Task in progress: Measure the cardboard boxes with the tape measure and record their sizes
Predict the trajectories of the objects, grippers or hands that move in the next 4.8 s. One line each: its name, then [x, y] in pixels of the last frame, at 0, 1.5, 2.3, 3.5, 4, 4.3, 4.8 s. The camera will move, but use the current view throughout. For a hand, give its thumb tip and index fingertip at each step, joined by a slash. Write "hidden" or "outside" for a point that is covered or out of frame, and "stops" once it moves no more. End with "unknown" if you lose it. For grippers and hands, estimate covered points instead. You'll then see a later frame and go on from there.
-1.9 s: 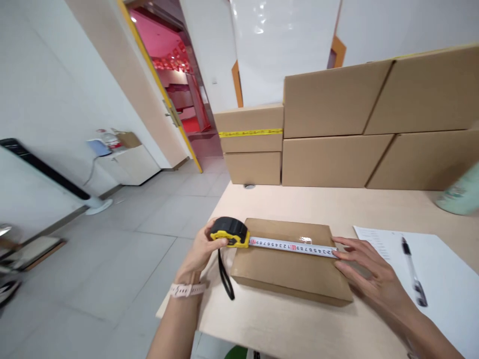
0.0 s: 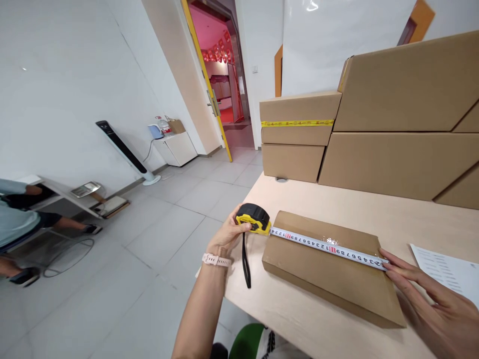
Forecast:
yellow and black tape measure: [253, 219] [254, 219] [253, 217] [248, 232] outside outside outside
left hand: [254, 226]/[252, 210] [255, 229]/[253, 210] [256, 225]/[254, 210] [252, 245]/[246, 218] unknown
right hand: [392, 279]/[383, 267] [393, 279]/[385, 269] [394, 277]/[381, 269] [439, 285]/[428, 261] [400, 221]/[383, 216] [339, 220]/[327, 216] [337, 222]/[329, 221]

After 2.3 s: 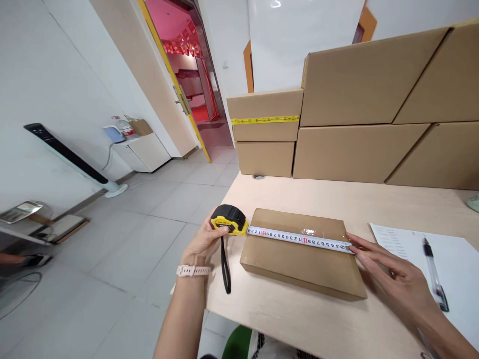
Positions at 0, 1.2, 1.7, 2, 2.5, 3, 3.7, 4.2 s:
yellow and black tape measure: [228, 220] [220, 238] outside outside outside [315, 340] [327, 334] [328, 334]
left hand: [231, 229]/[229, 213] [225, 252]/[219, 223] unknown
right hand: [358, 257]/[348, 251] [390, 259]/[381, 239] [358, 207]/[345, 203] [310, 212]/[300, 209] [309, 213]/[303, 213] [309, 217]/[308, 220] [309, 216]/[307, 220] [308, 212]/[309, 221]

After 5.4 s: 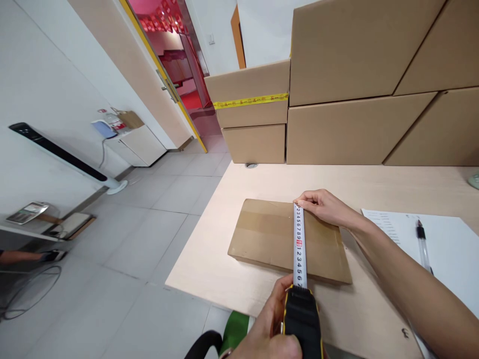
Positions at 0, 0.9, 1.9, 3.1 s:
yellow and black tape measure: [302, 321] [301, 323] [223, 309] outside
small flat cardboard box: [288, 239] [288, 239] [289, 237] [302, 216]
left hand: [296, 348]/[304, 279] [301, 356]/[306, 282] [208, 322]/[220, 260] outside/[304, 306]
right hand: [296, 202]/[297, 211] [296, 202]/[297, 211] [352, 309]/[351, 257] [329, 231]/[340, 190]

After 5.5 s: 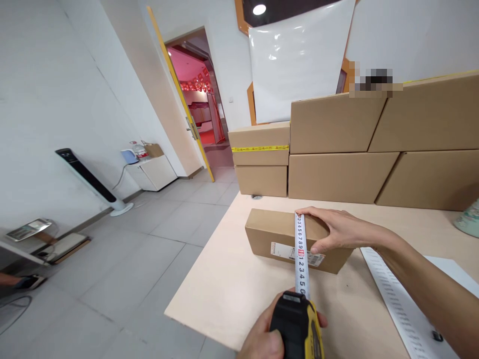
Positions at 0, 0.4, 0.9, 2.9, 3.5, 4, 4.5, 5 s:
yellow and black tape measure: [296, 325] [296, 325] [296, 326] hidden hidden [284, 337] [284, 319] [295, 343]
small flat cardboard box: [298, 240] [298, 240] [297, 240] [294, 282] [297, 257] stops
right hand: [314, 250]/[296, 214] [313, 250]/[296, 214] [313, 250]/[296, 214] [324, 325]/[298, 305] unknown

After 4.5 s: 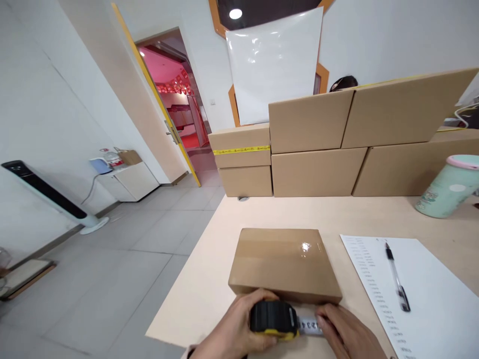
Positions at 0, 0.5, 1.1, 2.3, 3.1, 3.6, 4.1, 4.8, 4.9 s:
yellow and black tape measure: [274, 319] [286, 341] [278, 315] stops
black and clear pen: [397, 275] [397, 275] [397, 275] [437, 257] [433, 251] stops
left hand: [273, 348]/[282, 306] [270, 350]/[288, 326] outside/[334, 345] [396, 306]/[387, 281] stops
right hand: [322, 317]/[320, 325] [324, 318]/[327, 329] [400, 259]/[414, 274] [372, 243]/[384, 254] [378, 250]/[396, 263] [380, 253]/[397, 264] [382, 253]/[398, 264] stops

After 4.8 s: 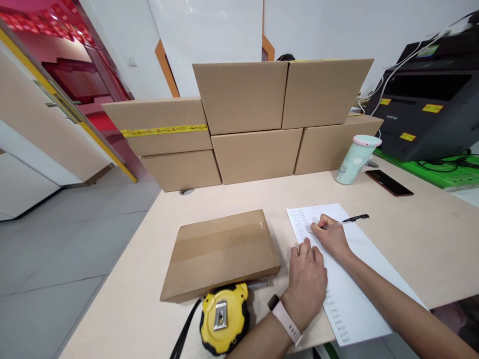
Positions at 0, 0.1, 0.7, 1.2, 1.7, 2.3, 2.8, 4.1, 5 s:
yellow and black tape measure: [225, 317] [225, 317] [225, 317] [225, 317] [225, 317] [225, 317] [225, 317] [231, 320] [135, 296]
black and clear pen: [343, 221] [344, 221] [345, 222] [343, 222] [344, 221] [343, 222] [344, 221] [316, 247] [316, 247]
left hand: [323, 265]/[316, 247] [323, 266]/[316, 247] [323, 266]/[316, 247] [323, 265]/[316, 246] [323, 266]/[316, 247] [323, 266]/[316, 246] [322, 265]/[315, 246] [236, 332]/[211, 295] [143, 304]/[145, 266]
right hand: [314, 225]/[323, 230] [315, 225]/[324, 230] [315, 224]/[325, 230] [314, 224]/[324, 230] [315, 224]/[325, 230] [316, 224]/[325, 230] [316, 224]/[325, 230] [269, 307]/[259, 285] [251, 271]/[241, 259]

